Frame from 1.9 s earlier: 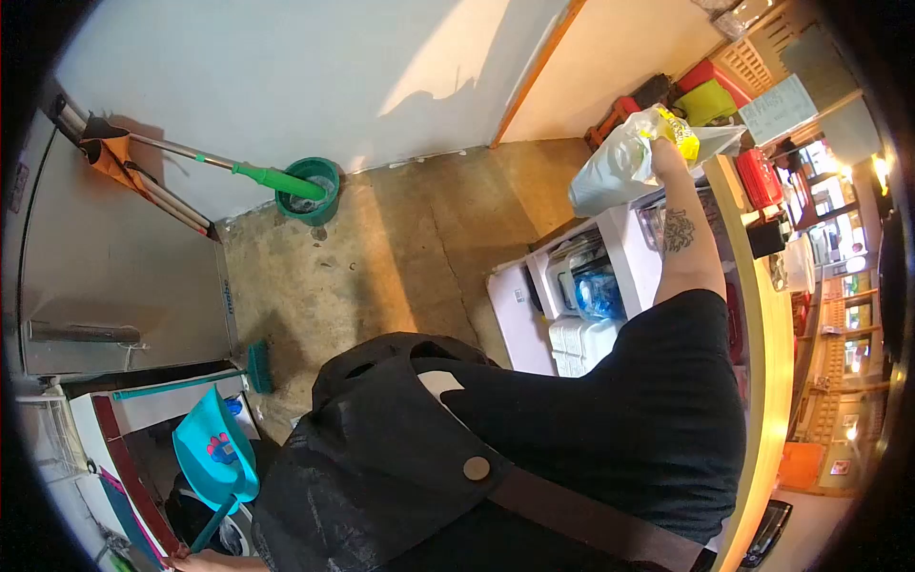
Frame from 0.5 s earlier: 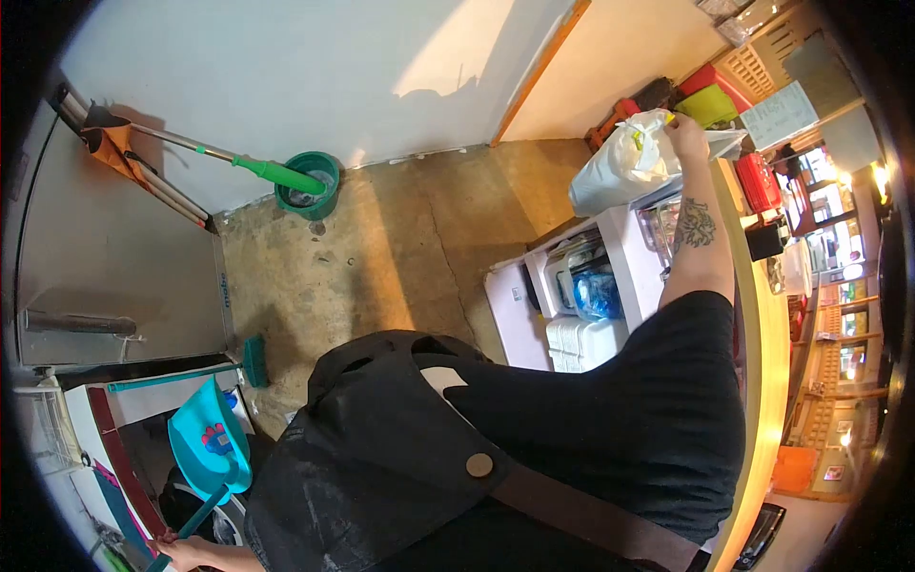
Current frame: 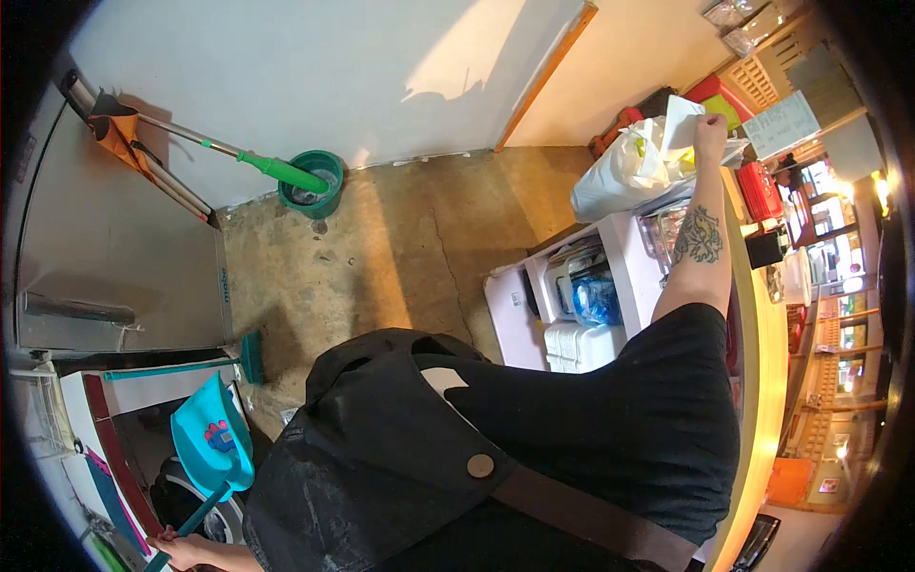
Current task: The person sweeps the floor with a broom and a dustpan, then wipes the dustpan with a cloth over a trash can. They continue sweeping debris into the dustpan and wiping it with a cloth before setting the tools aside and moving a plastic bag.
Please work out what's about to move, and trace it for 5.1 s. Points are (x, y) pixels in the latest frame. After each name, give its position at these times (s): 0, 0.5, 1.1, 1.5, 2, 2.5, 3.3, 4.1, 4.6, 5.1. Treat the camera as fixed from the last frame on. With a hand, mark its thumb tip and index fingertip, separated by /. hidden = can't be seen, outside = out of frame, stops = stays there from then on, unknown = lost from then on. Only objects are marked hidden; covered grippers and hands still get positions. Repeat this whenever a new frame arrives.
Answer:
teal long-handled dustpan: (214, 443) (206, 455) outside outside outside outside outside outside outside outside
white paper tissue: (681, 123) (629, 82) (198, 429) (197, 535) (215, 546) (233, 537) (215, 510) (186, 495) (237, 557) (232, 532)
left hand: (149, 532)/(157, 528) (161, 545)/(163, 542) outside outside outside outside outside outside outside outside
right hand: (703, 110)/(706, 113) (632, 75)/(633, 68) (190, 412)/(183, 415) (199, 527)/(189, 526) (218, 544)/(209, 544) (224, 532)/(230, 540) (211, 508)/(211, 508) (180, 495)/(183, 497) (231, 555)/(231, 557) (224, 527)/(225, 526)

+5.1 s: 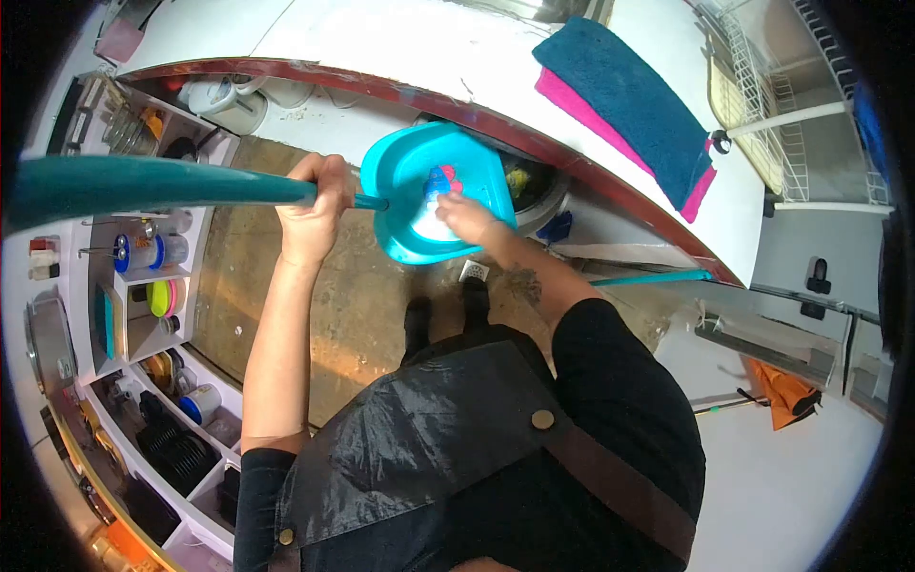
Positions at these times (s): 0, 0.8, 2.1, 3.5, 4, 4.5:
white paper tissue: (435, 212) (475, 206) (468, 168) (407, 225) (490, 231) (503, 183)
left hand: (336, 154)/(331, 188) (337, 138)/(328, 170) (330, 158)/(327, 187) (344, 145)/(334, 180) (342, 147)/(332, 183) (346, 140)/(340, 170)
right hand: (449, 209)/(447, 207) (476, 193)/(480, 194) (478, 166)/(472, 165) (415, 222)/(415, 222) (498, 227)/(500, 223) (507, 186)/(512, 182)

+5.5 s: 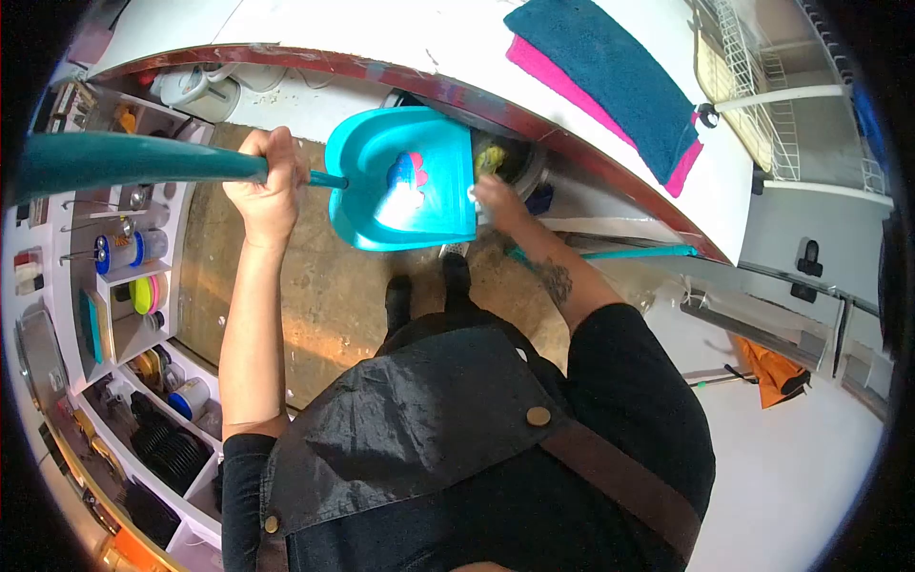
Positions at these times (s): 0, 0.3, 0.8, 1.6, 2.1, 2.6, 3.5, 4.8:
teal long-handled dustpan: (395, 180) (409, 169) (411, 164) (411, 169) (415, 166) (415, 155) (400, 148) (404, 164)
white paper tissue: (475, 197) (467, 143) (455, 130) (485, 196) (478, 183) (466, 133) (379, 182) hidden
left hand: (283, 128)/(280, 160) (294, 120)/(292, 154) (295, 115)/(293, 143) (295, 118)/(287, 157) (291, 114)/(285, 152) (288, 115)/(287, 148) (289, 115)/(291, 147) (296, 116)/(286, 151)
right hand: (478, 183)/(474, 181) (475, 136)/(472, 139) (458, 121)/(461, 118) (491, 196)/(487, 195) (480, 185)/(478, 183) (470, 113)/(473, 101) (383, 177)/(389, 177) (458, 179)/(461, 177)

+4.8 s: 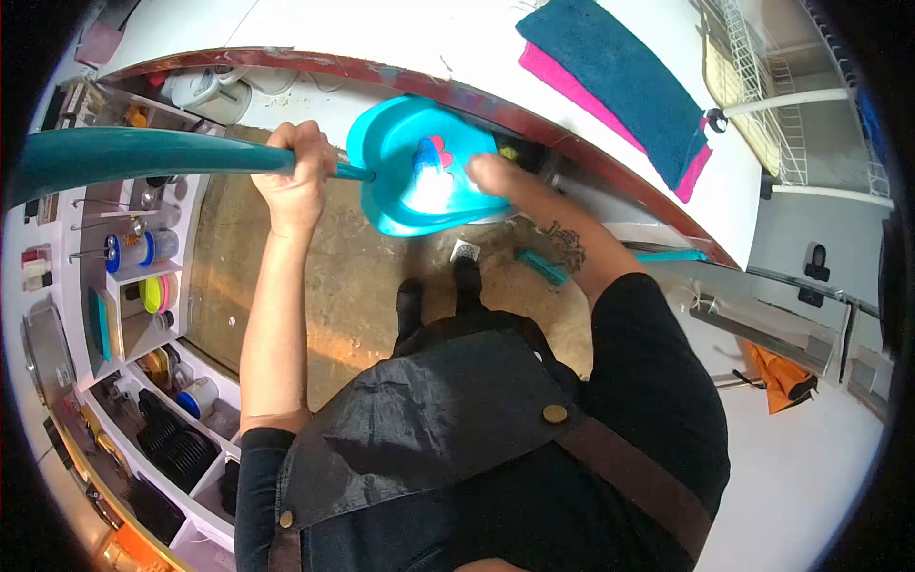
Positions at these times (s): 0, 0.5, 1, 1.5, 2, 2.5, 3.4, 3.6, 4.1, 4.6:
teal long-handled dustpan: (420, 169) (405, 160) (402, 158) (416, 167) (424, 159) (424, 164) (436, 170) (436, 170) (428, 168) (419, 175)
white paper tissue: hidden hidden hidden (471, 153) (453, 125) (478, 144) (519, 179) (528, 169) (529, 160) (457, 181)
left hand: (314, 120)/(304, 155) (314, 115)/(311, 149) (318, 130)/(314, 164) (316, 138)/(316, 171) (314, 132)/(311, 164) (306, 135)/(308, 168) (288, 130)/(291, 164) (292, 135)/(294, 171) (289, 136)/(288, 173) (283, 148)/(288, 182)
right hand: (471, 183)/(473, 181) (411, 143)/(412, 140) (462, 117)/(464, 115) (470, 137)/(475, 139) (459, 111)/(460, 107) (512, 193)/(510, 191) (524, 173)/(528, 171) (529, 166)/(527, 161) (532, 157)/(535, 159) (458, 176)/(458, 177)

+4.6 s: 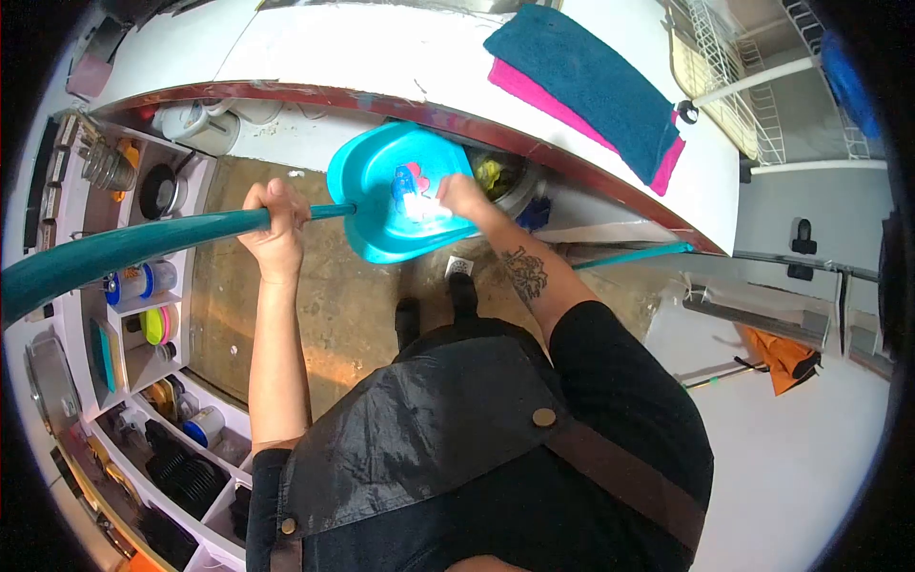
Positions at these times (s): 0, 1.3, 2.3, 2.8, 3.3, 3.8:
teal long-handled dustpan: (400, 193) (371, 184) (364, 285) (518, 472) (583, 552) (610, 524)
white paper tissue: (442, 197) (393, 136) (554, 231) hidden hidden hidden
left hand: (276, 176)/(282, 207) (266, 174)/(272, 198) (194, 216)/(204, 226) (489, 448)/(474, 456) (590, 528)/(611, 519) (630, 433)/(624, 421)
right hand: (443, 192)/(443, 193) (397, 131)/(401, 128) (539, 237)/(537, 241) (538, 428)/(554, 397) (617, 566)/(616, 560) (644, 529)/(640, 529)

